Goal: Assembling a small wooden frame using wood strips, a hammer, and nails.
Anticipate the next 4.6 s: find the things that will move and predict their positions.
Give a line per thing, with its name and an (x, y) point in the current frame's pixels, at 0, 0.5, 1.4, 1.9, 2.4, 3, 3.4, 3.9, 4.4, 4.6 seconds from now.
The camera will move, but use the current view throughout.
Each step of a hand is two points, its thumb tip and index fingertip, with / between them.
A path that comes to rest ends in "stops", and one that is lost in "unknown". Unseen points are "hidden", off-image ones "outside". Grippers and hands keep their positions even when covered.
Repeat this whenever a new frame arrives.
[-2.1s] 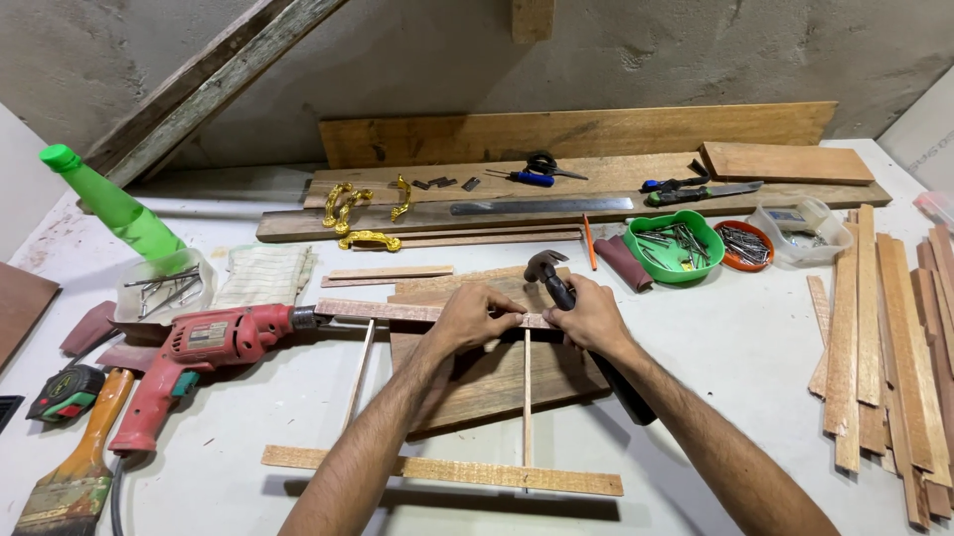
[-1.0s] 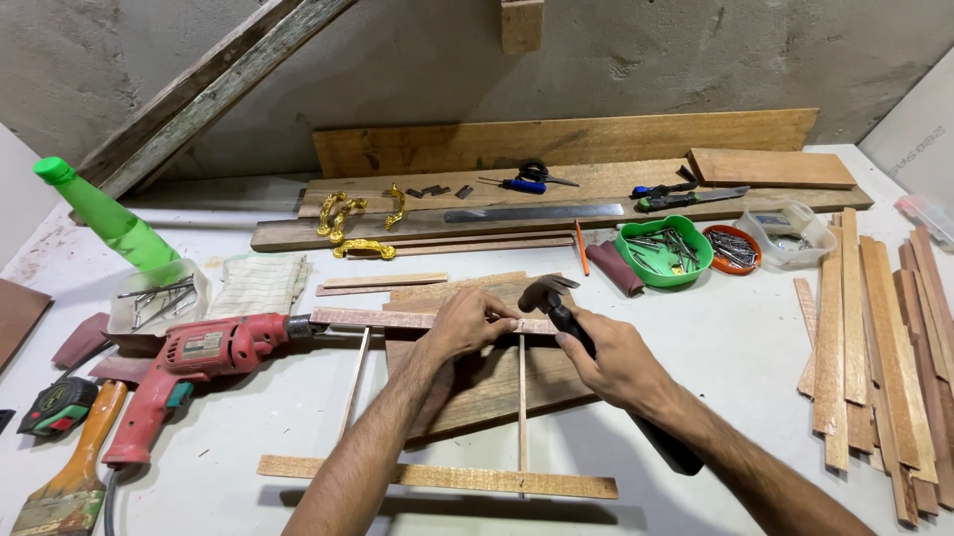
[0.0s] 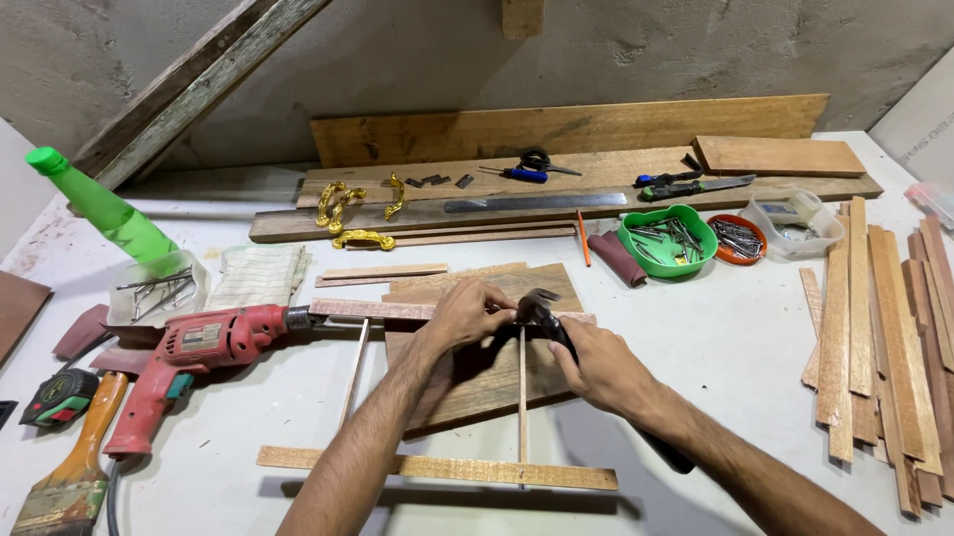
claw hammer with black handle: (604, 377) (600, 377) (690, 371) (670, 362) stops
ladder-shaped wooden strip frame: (440, 389) (438, 389) (433, 380) (442, 373) (447, 380) (499, 374) stops
left hand: (512, 316)/(513, 309) (511, 315)/(514, 309) (496, 314)/(504, 306) (493, 328)/(495, 289) (339, 318)/(358, 300) (368, 325)/(376, 313) (383, 310)/(384, 305) (384, 310)/(388, 300) (373, 309)/(389, 301) (382, 309)/(389, 304)
right hand: (556, 345)/(558, 331) (553, 344)/(556, 333) (655, 349)/(669, 327) (527, 320)/(530, 292) (407, 320)/(405, 302) (440, 316)/(435, 297) (444, 310)/(438, 294) (450, 310)/(428, 295) (439, 313)/(438, 300) (458, 306)/(440, 304)

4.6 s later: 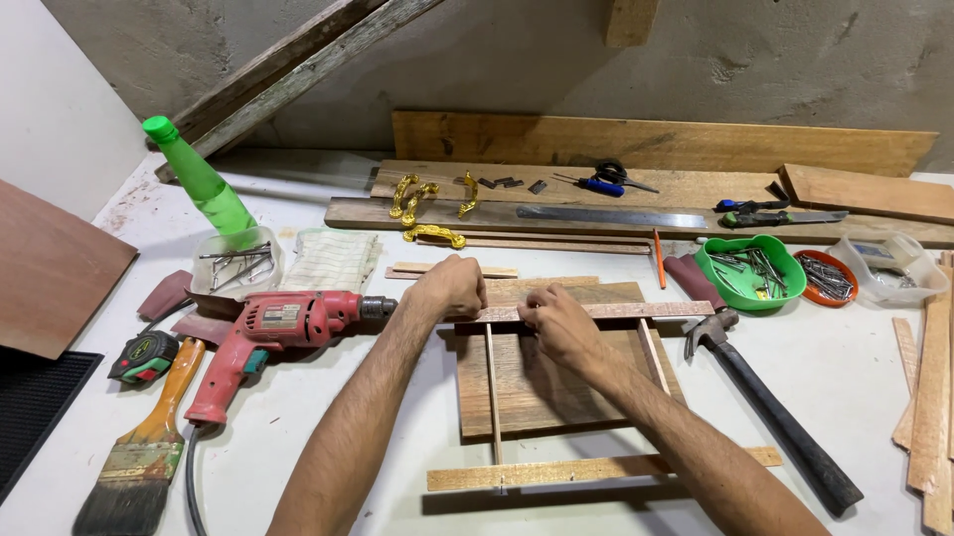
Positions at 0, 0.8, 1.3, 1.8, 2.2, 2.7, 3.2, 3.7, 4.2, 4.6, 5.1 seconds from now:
ladder-shaped wooden strip frame: (577, 389) (574, 386) (571, 383) (571, 381) (572, 383) (577, 381) (534, 358) stops
left hand: (474, 311)/(479, 306) (468, 324)/(467, 319) (472, 306)/(472, 305) (474, 324)/(478, 306) (479, 311)/(482, 303) (494, 300)/(493, 290) (698, 306)/(700, 300) (839, 275)/(839, 269) (834, 264)/(833, 257) (869, 248)/(863, 242) (787, 287)/(770, 286)
right hand: (545, 315)/(525, 311) (526, 317)/(517, 312) (529, 314)/(515, 308) (527, 312)/(521, 291) (527, 319)/(519, 305) (540, 322)/(534, 285) (718, 315)/(714, 296) (872, 278)/(868, 276) (837, 269)/(840, 270) (863, 253)/(864, 250) (757, 342)/(775, 339)

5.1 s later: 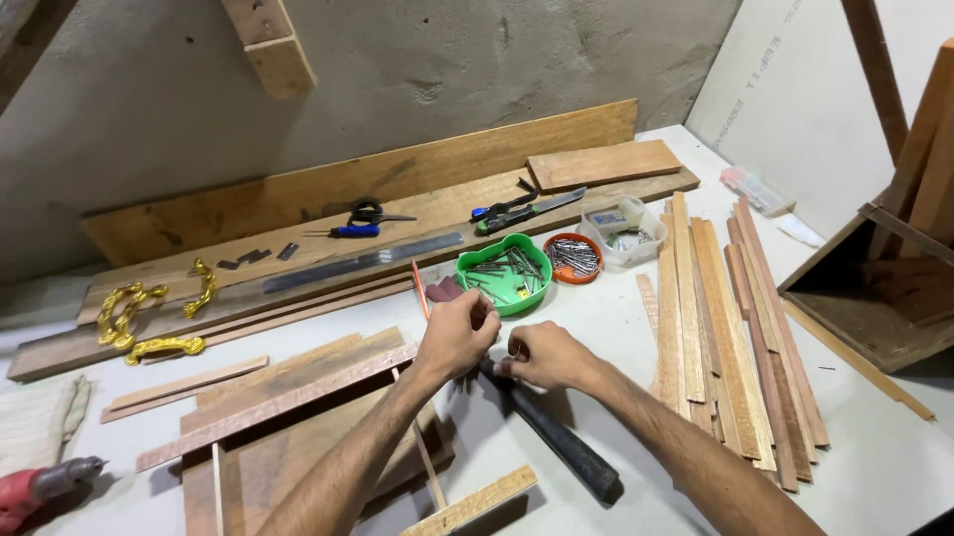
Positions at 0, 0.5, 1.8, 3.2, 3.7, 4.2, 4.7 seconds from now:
claw hammer with black handle: (540, 421) (554, 392) (299, 430) stops
ladder-shaped wooden strip frame: (325, 462) (325, 462) (381, 461) stops
left hand: (496, 314)/(487, 316) (313, 374)/(309, 374) (170, 464)/(165, 454) (192, 447)/(197, 438) stops
right hand: (499, 370)/(519, 357) (487, 355)/(509, 341) (248, 436)/(235, 429) (232, 448)/(244, 417) stops

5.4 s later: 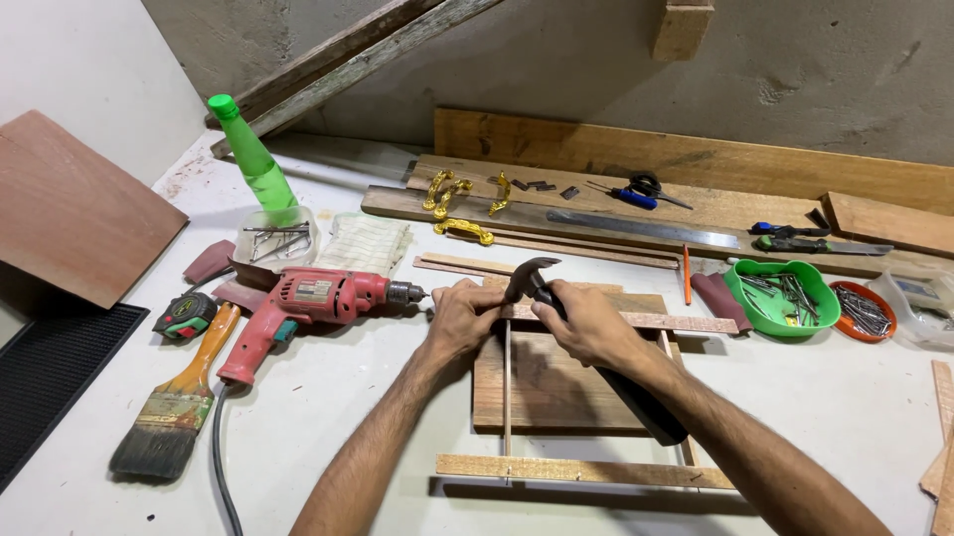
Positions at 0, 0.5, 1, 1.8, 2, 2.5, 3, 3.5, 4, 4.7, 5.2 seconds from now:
claw hammer with black handle: (596, 351) (592, 348) (572, 338) (578, 342) (575, 340) (576, 339) (588, 344) (594, 343) (585, 348) stops
left hand: (506, 307)/(511, 305) (507, 309)/(508, 303) (508, 310)/(512, 304) (498, 326)/(504, 305) (497, 323)/(504, 302) (507, 317)/(503, 309) (480, 312)/(498, 306) (482, 312)/(492, 314) (486, 311)/(494, 309) (493, 311)/(497, 308) (496, 313)/(496, 310)

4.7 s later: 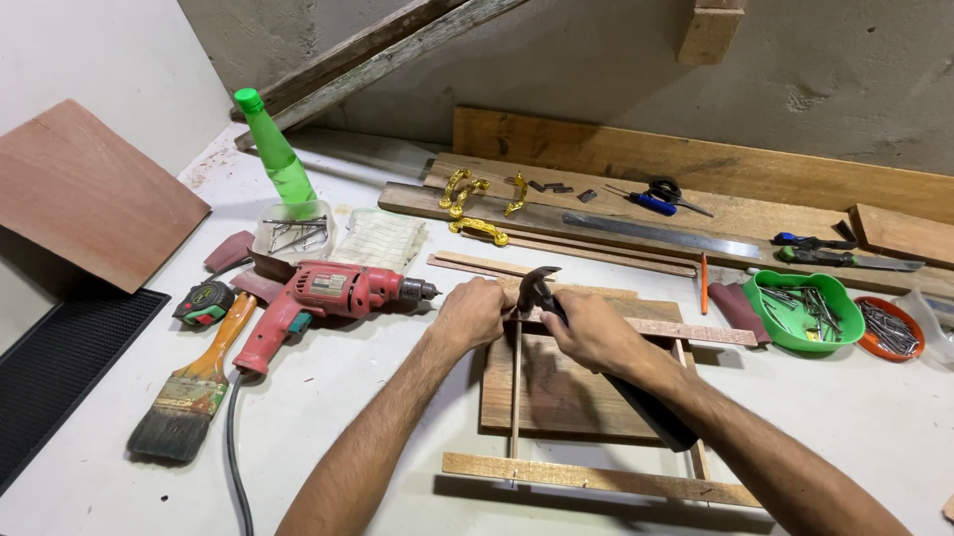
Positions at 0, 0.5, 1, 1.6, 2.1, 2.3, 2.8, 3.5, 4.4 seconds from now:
claw hammer with black handle: (605, 357) (603, 356) (602, 358) (769, 434) (858, 467) (842, 444) (827, 451) stops
ladder-shaped wooden strip frame: (604, 399) (603, 399) (603, 399) (607, 400) (597, 388) (593, 389) (592, 390) (560, 368) (623, 166)
left hand: (508, 314)/(512, 310) (511, 316)/(511, 312) (511, 319)/(510, 315) (603, 354)/(619, 315) (612, 320)/(611, 311) (614, 312)/(607, 310) (599, 310)/(595, 303) (547, 322)/(548, 289) (555, 267)/(531, 222)
right hand: (547, 313)/(555, 321) (549, 305)/(556, 305) (550, 315)/(554, 317) (713, 376)/(723, 363) (786, 428)/(806, 420) (778, 414)/(798, 406) (706, 417)/(718, 403) (711, 414)/(700, 380) (718, 267)/(710, 240)

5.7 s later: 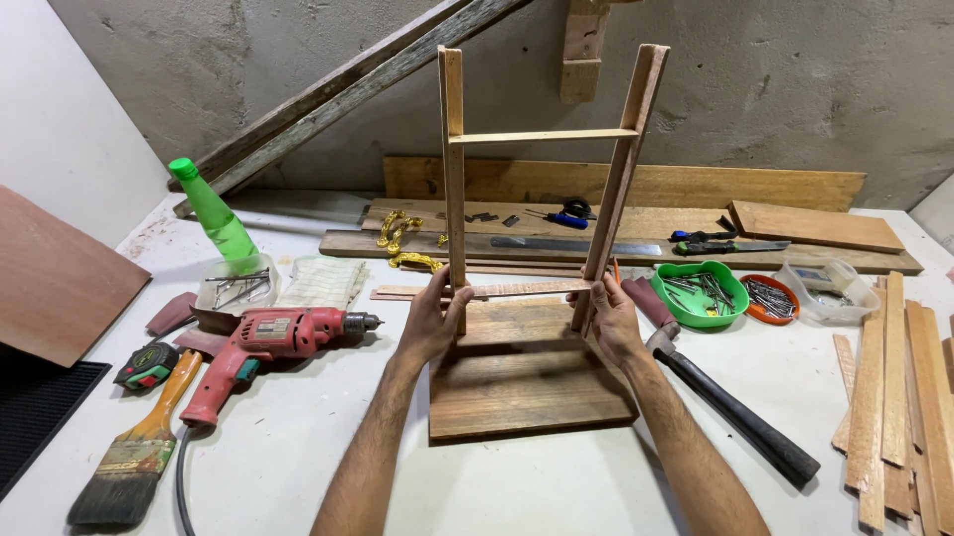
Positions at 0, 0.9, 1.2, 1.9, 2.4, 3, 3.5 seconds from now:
ladder-shaped wooden strip frame: (534, 211) (480, 302) (488, 336) (493, 369) (498, 374) (504, 377) (504, 384)
left hand: (471, 295)/(465, 273) (507, 393)/(515, 380) (494, 397)/(483, 362) (441, 364)/(417, 349) (426, 391)/(416, 383) (434, 391)/(425, 391) (471, 357)/(452, 332)
right hand: (601, 285)/(582, 271) (559, 360)/(557, 336) (557, 400)/(554, 379) (554, 367)/(569, 352) (569, 374)/(576, 356) (572, 373)/(577, 376) (583, 347)/(593, 337)

